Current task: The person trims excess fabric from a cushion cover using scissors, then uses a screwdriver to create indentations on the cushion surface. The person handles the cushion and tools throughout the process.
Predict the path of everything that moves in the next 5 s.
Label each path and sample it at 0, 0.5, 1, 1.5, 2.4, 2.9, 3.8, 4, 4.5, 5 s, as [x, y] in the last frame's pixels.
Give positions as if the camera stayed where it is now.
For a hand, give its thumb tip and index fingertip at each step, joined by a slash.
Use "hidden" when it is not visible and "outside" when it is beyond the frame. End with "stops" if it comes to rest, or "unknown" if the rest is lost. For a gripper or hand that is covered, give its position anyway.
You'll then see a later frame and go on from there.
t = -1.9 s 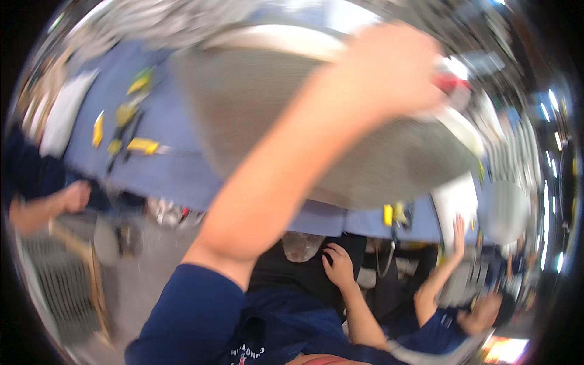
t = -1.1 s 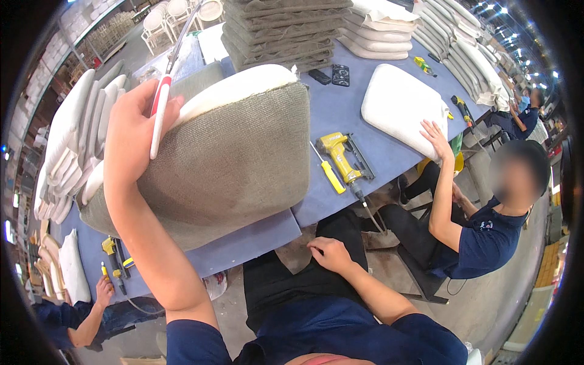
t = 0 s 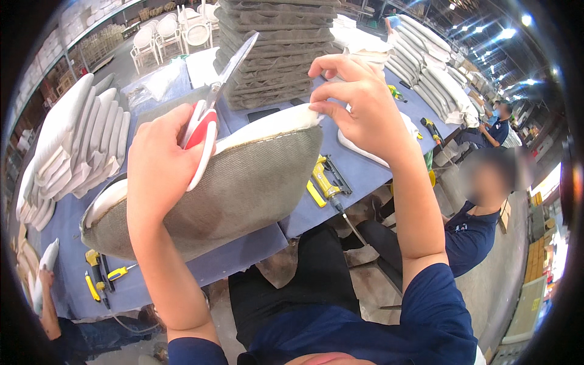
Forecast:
grey fabric seat cushion with exposed white foam edge: [219, 182] [217, 190] [194, 202] [199, 173] [218, 162] [262, 178] [258, 184] [256, 185] [253, 191] [216, 197]
scissors with red and white handles: [210, 105] [211, 113] [217, 104] [244, 277] [170, 274] [136, 269] stops
small white foam scrap: hidden hidden hidden hidden hidden hidden hidden [330, 141] [340, 131] [356, 136]
left hand: [209, 133]/[187, 133] [212, 134]/[187, 134] [210, 129]/[194, 125] [249, 288]/[235, 285] [205, 235]/[200, 239] [305, 116]/[302, 103] [314, 140]/[314, 135] [311, 146]/[312, 139] [316, 149]/[310, 135] [322, 149]/[314, 140]
right hand: [319, 108]/[321, 107] [322, 113]/[324, 106] [279, 122]/[276, 115] [304, 87]/[296, 92] [308, 93]/[304, 82] [316, 125]/[313, 113] [330, 135]/[326, 131] [343, 133]/[337, 127] [333, 139]/[335, 134] [348, 139]/[344, 135]

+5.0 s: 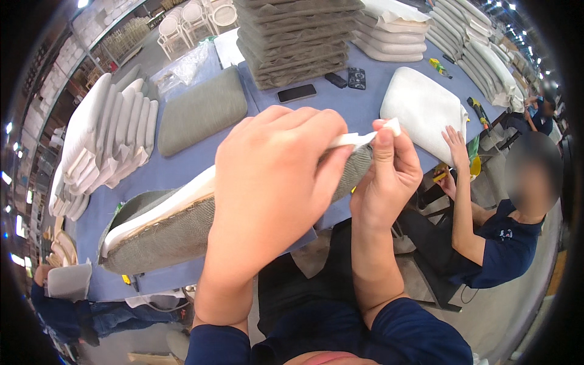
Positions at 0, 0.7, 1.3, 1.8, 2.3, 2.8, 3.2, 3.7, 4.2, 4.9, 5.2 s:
grey fabric seat cushion with exposed white foam edge: [210, 212] [203, 210] [213, 216] [187, 220] [176, 224] [180, 238] [200, 213] [178, 222] [161, 256] [249, 201] [264, 235]
left hand: [341, 150]/[329, 138] [333, 139]/[321, 141] [338, 145]/[327, 137] [335, 124]/[332, 112] [120, 123]/[218, 118] [117, 207]/[193, 208] [256, 277]/[262, 284] [179, 275]/[176, 268] [121, 249]/[89, 236] [107, 268]/[97, 246] [115, 297]/[108, 263]
right hand: [380, 132]/[376, 126] [409, 139]/[400, 123] [366, 144]/[371, 139] [435, 139]/[416, 169] [227, 68]/[224, 38] [163, 187]/[110, 10] [212, 156]/[195, 130] [204, 184]/[182, 156] [208, 216]/[183, 198] [323, 208]/[336, 186] [320, 217]/[330, 195]

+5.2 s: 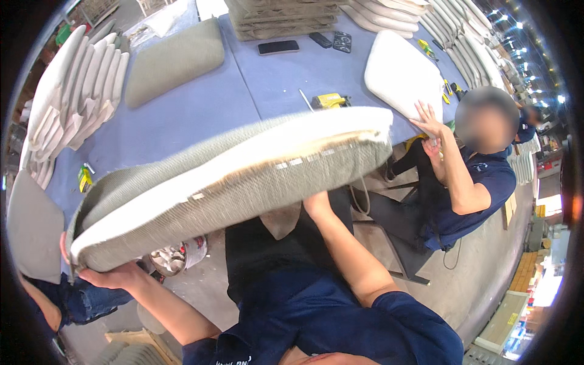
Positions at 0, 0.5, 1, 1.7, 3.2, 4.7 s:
grey fabric seat cushion with exposed white foam edge: [233, 187] [211, 174] [205, 124] [216, 100] [137, 155] [233, 84]
scissors with red and white handles: hidden hidden hidden hidden [134, 217] [157, 216]
left hand: [76, 272]/[67, 232] [77, 285]/[70, 244] [115, 217]/[101, 199] [142, 258]/[110, 212] [146, 220]/[131, 222] [139, 201]/[165, 165]
right hand: [291, 173]/[302, 150] [336, 138]/[318, 119] [249, 140]/[288, 104] [58, 240]/[34, 201] [94, 191]/[68, 181] [64, 199]/[59, 176]

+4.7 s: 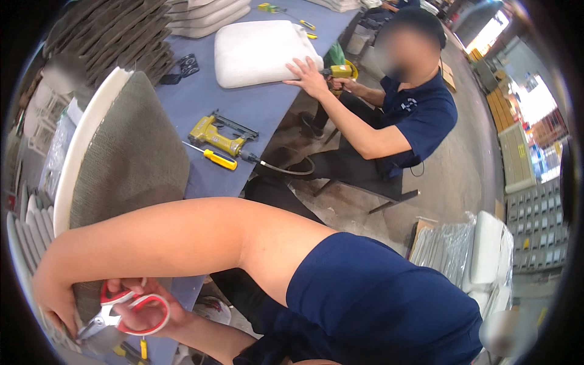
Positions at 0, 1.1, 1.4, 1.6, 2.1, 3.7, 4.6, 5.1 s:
grey fabric seat cushion with exposed white foam edge: [123, 178] [82, 283] [87, 306] [90, 309] [95, 323] [94, 331] [97, 333] [94, 300]
scissors with red and white handles: [120, 313] [104, 322] [92, 303] [94, 302] [94, 291] [74, 289] [83, 290] [151, 309]
left hand: [111, 309]/[111, 276] [100, 333]/[75, 262] [62, 307]/[56, 236] [66, 299]/[64, 250] [70, 299]/[66, 243] [36, 285]/[27, 240] [52, 295]/[43, 237] [162, 321]/[176, 301]
right hand: [81, 337]/[70, 325] [65, 310]/[62, 306] [77, 316]/[74, 323] [78, 315]/[75, 321] [78, 321]/[75, 325] [81, 328]/[79, 332] [78, 330]/[77, 333] [83, 319]/[83, 312]

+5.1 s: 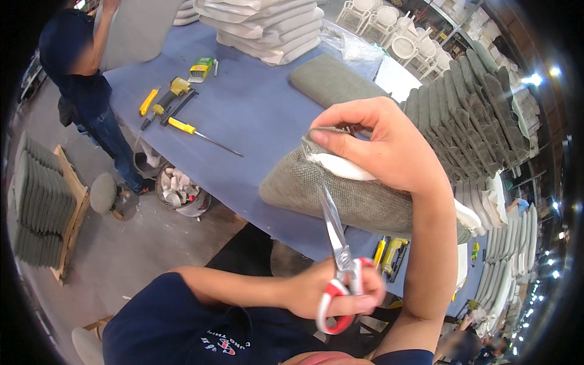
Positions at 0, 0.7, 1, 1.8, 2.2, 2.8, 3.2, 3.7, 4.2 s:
grey fabric seat cushion with exposed white foam edge: [360, 192] [384, 201] [386, 204] [384, 212] [386, 214] [396, 205] [385, 197] [351, 193] [321, 202]
scissors with red and white handles: [343, 265] [191, 141] [196, 136] [203, 142] [203, 141] [210, 181] [269, 203] [392, 206] [428, 253]
left hand: [375, 308]/[371, 305] [165, 162]/[160, 132] [156, 146]/[159, 114] [164, 143]/[165, 114] [157, 141]/[163, 110] [217, 156]/[241, 110] [295, 249]/[340, 196] [454, 223]/[456, 190] [477, 285]/[492, 242]
right hand: [320, 138]/[317, 134] [342, 143]/[316, 144] [345, 152]/[326, 143] [325, 162]/[323, 151] [327, 165]/[319, 152] [347, 130]/[344, 119] [339, 140]/[330, 124] [329, 138]/[326, 121] [349, 186]/[331, 166]

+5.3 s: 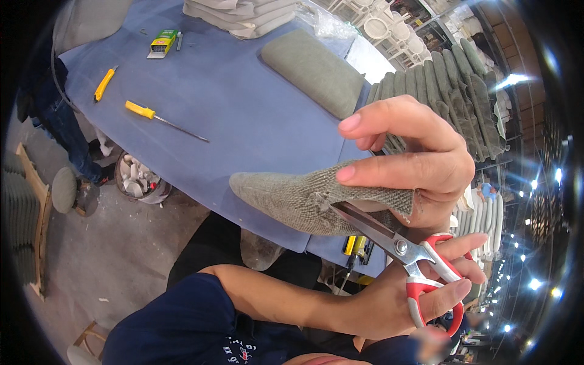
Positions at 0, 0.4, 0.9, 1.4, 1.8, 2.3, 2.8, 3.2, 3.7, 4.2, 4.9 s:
grey fabric seat cushion with exposed white foam edge: [315, 201] [314, 205] [321, 213] [316, 217] [315, 221] [314, 224] [309, 230] [308, 236] [313, 236] [311, 234] [349, 230]
scissors with red and white handles: [411, 255] [414, 254] [412, 241] [409, 245] [408, 240] [407, 244] [401, 247] [404, 253] [400, 254] [397, 252] [364, 291]
left hand: [463, 294]/[475, 242] [467, 297]/[480, 226] [474, 268]/[482, 212] [470, 282]/[487, 221] [465, 274]/[484, 214] [473, 272]/[481, 215] [472, 267]/[477, 209] [471, 275]/[480, 217] [464, 283]/[475, 221] [464, 273]/[470, 207] [414, 320]/[423, 312]
right hand: [352, 201]/[348, 175] [360, 206]/[341, 181] [366, 184]/[342, 179] [358, 176]/[332, 168] [342, 175]/[331, 171] [357, 178]/[331, 173] [355, 186]/[324, 185] [360, 191]/[325, 193] [349, 185]/[324, 192] [330, 183]/[317, 185] [317, 184]/[322, 166]

